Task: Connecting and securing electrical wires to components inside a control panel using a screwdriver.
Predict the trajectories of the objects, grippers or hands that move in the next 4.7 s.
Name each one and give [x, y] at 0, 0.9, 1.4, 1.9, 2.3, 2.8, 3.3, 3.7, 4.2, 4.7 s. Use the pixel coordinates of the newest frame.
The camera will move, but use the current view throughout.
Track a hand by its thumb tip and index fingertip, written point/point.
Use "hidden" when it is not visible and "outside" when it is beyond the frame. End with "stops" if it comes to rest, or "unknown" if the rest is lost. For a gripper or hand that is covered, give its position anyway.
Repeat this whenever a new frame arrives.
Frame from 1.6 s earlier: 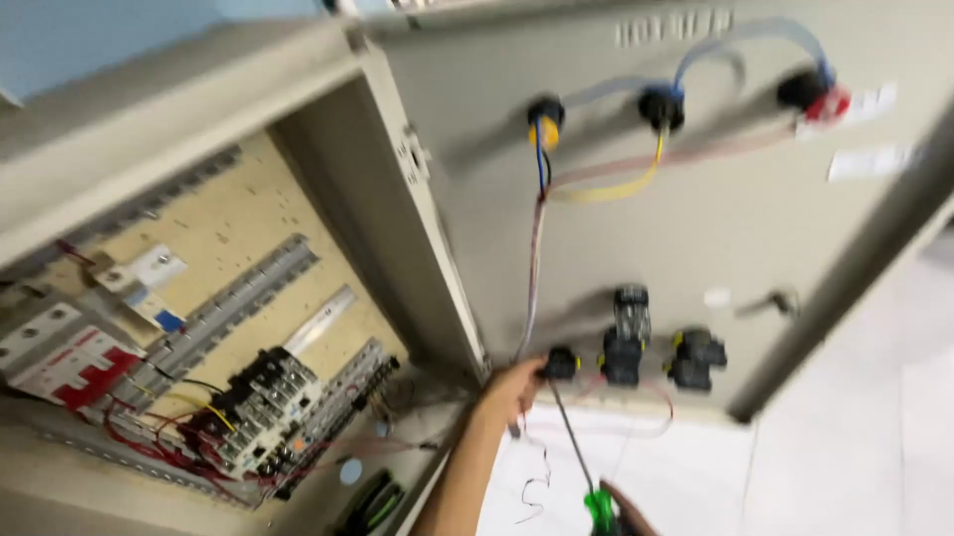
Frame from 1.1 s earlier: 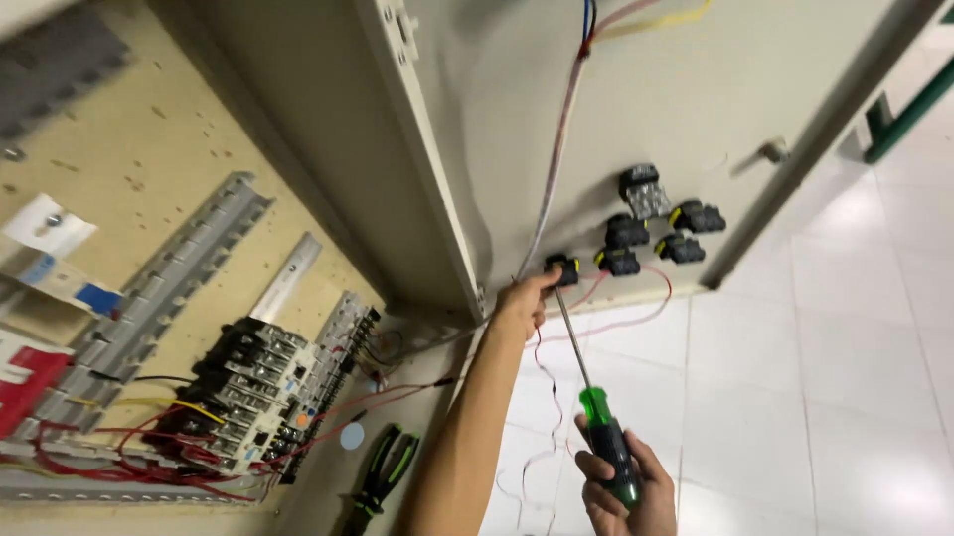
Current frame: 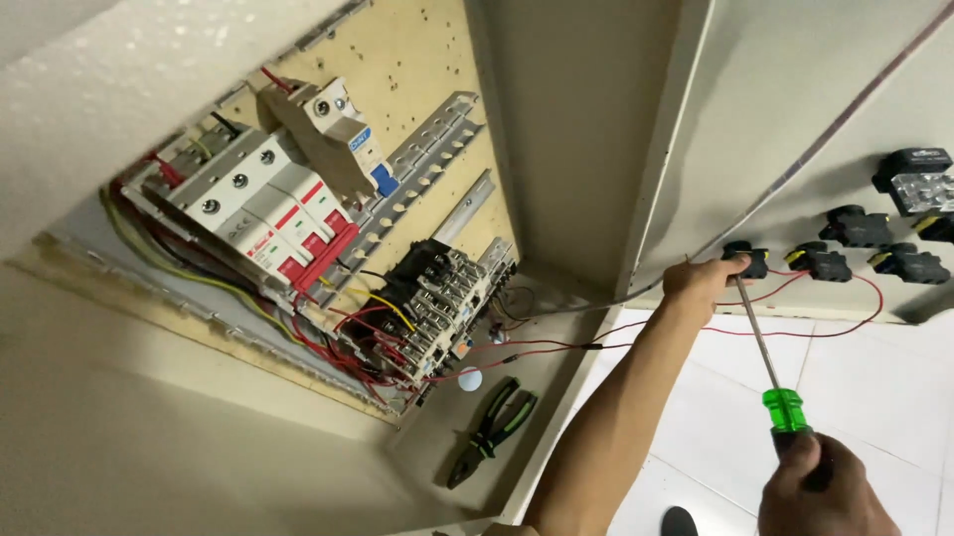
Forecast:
green and black screwdriver: [783, 406] [768, 396] [776, 406] [790, 391] [796, 383] [826, 386] outside outside outside outside
thin red wire with taped splices: hidden [689, 354] [692, 372] [678, 453] [626, 429] [643, 382] [636, 354] [635, 333] [647, 323] [644, 328]
left hand: [750, 258]/[721, 269] [748, 258]/[724, 263] [751, 261]/[731, 279] [772, 288]/[711, 255] [671, 397]/[687, 402] [665, 312]/[666, 312] [691, 296]/[700, 293] [697, 280]/[708, 271] [698, 271]/[719, 262] [695, 274]/[719, 264]
right hand: [816, 439]/[817, 434] [752, 435]/[820, 430] [773, 446]/[823, 437] [796, 433]/[854, 421] [793, 424]/[824, 407] [822, 431]/[881, 427] outside [935, 444]/outside [941, 461]/outside [944, 479]/outside

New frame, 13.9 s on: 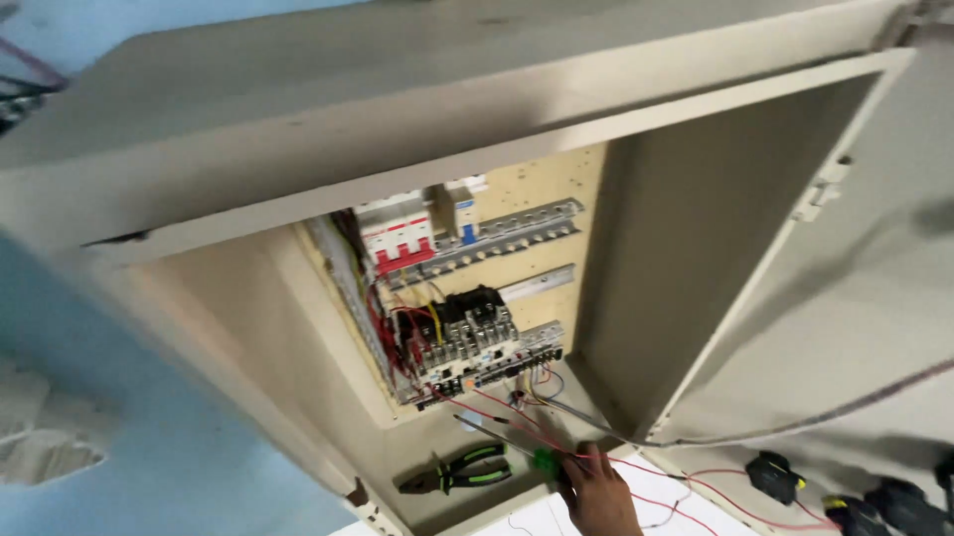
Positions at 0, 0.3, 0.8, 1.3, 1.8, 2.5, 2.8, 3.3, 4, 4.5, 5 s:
green and black screwdriver: [543, 460] [504, 440] [503, 437] [524, 441] stops
thin red wire with taped splices: [680, 499] [680, 499] [680, 499] [680, 499] outside [526, 462] [517, 443] [490, 414] [472, 396] [474, 403] [447, 411]
right hand: [558, 481]/[557, 454] [534, 454]/[524, 418] [528, 455]/[518, 421] [634, 530]/[678, 515] [586, 501]/[566, 499] [560, 419]/[558, 416] [533, 450]/[536, 425] [499, 378]/[497, 381] [498, 368]/[497, 361] [494, 404]/[495, 388] [457, 386]/[462, 375]

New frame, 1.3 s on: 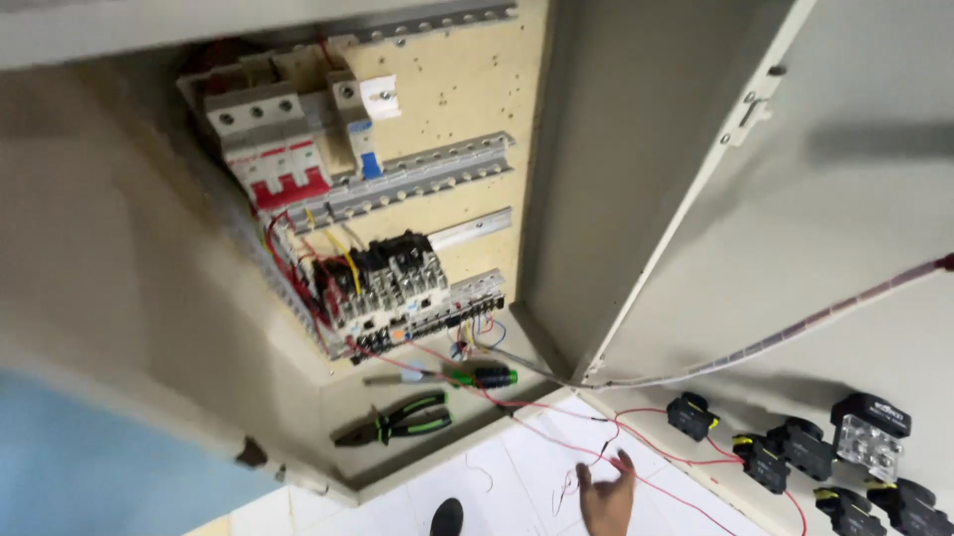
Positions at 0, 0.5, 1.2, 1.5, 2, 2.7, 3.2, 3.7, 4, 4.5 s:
thin red wire with taped splices: [605, 445] [507, 487] [469, 410] [460, 392] [433, 364] [414, 347] [416, 354] [389, 363] [380, 362] [375, 370]
left hand: [471, 531]/[474, 517] [491, 421]/[491, 436] [446, 409]/[452, 412] [422, 368]/[430, 368] [426, 355]/[431, 362] [388, 341]/[390, 345] [390, 341]/[386, 345] [362, 355]/[349, 357] [362, 349]/[349, 355] [346, 352]/[344, 346]
right hand: [581, 465]/[622, 448] [533, 442]/[515, 441] [508, 366]/[506, 363] [482, 397]/[486, 373] [448, 328]/[447, 332] [446, 319]/[446, 312] [443, 355]/[444, 339] [406, 339]/[411, 327] [417, 332]/[429, 340] [419, 335]/[427, 339]

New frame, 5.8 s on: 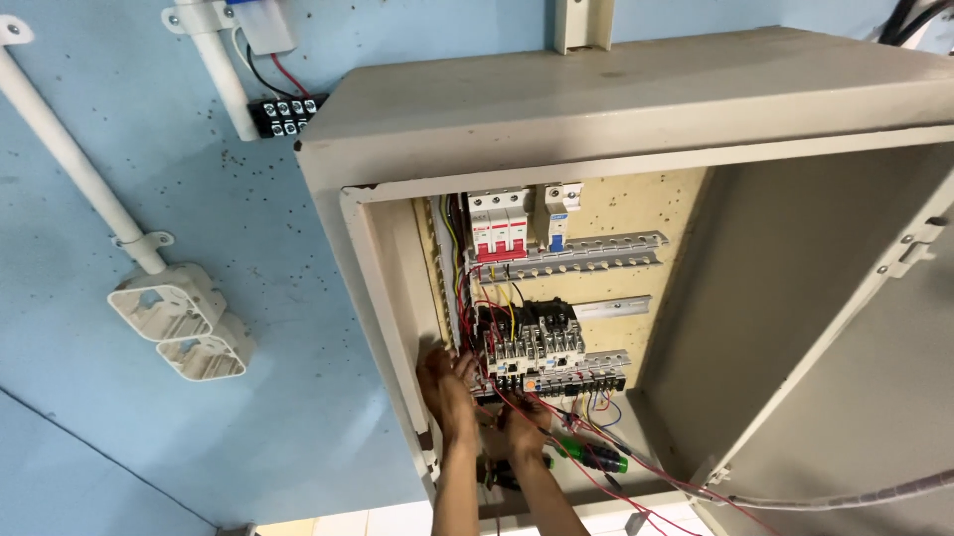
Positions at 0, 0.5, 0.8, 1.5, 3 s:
thin red wire with taped splices: [492, 402] [482, 410] [493, 371] [469, 319] [518, 319]
left hand: [441, 354]/[440, 345] [438, 351]/[450, 341] [440, 349]/[452, 343] [456, 325]/[455, 312] [478, 333]/[471, 306]
right hand: [525, 393]/[528, 398] [488, 419]/[473, 422] [499, 379]/[486, 391] [465, 304]/[455, 299] [535, 326]/[528, 318]

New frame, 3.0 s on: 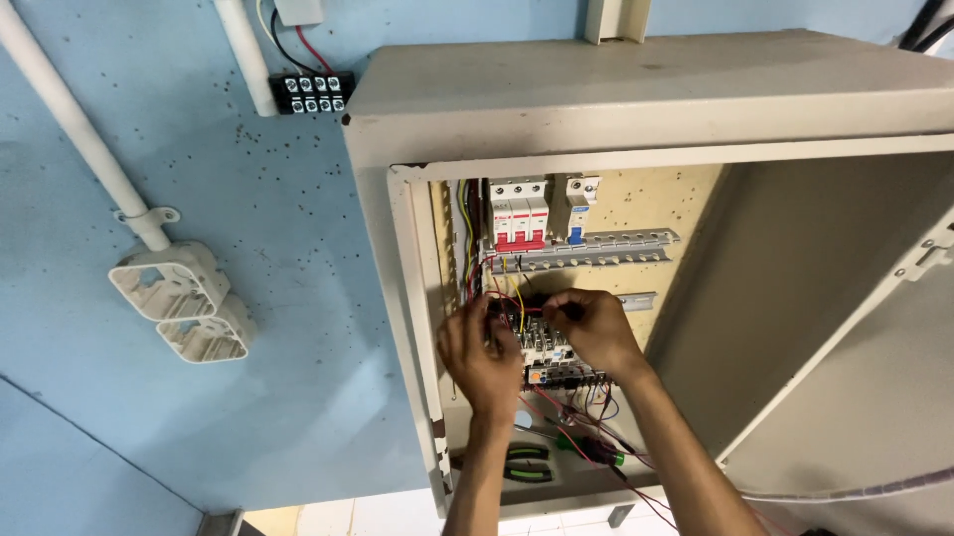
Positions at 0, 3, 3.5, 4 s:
black and green pliers: [511, 462] hidden hidden outside
thin red wire with taped splices: [534, 310] outside outside outside
left hand: [495, 322]/[489, 295] outside outside outside

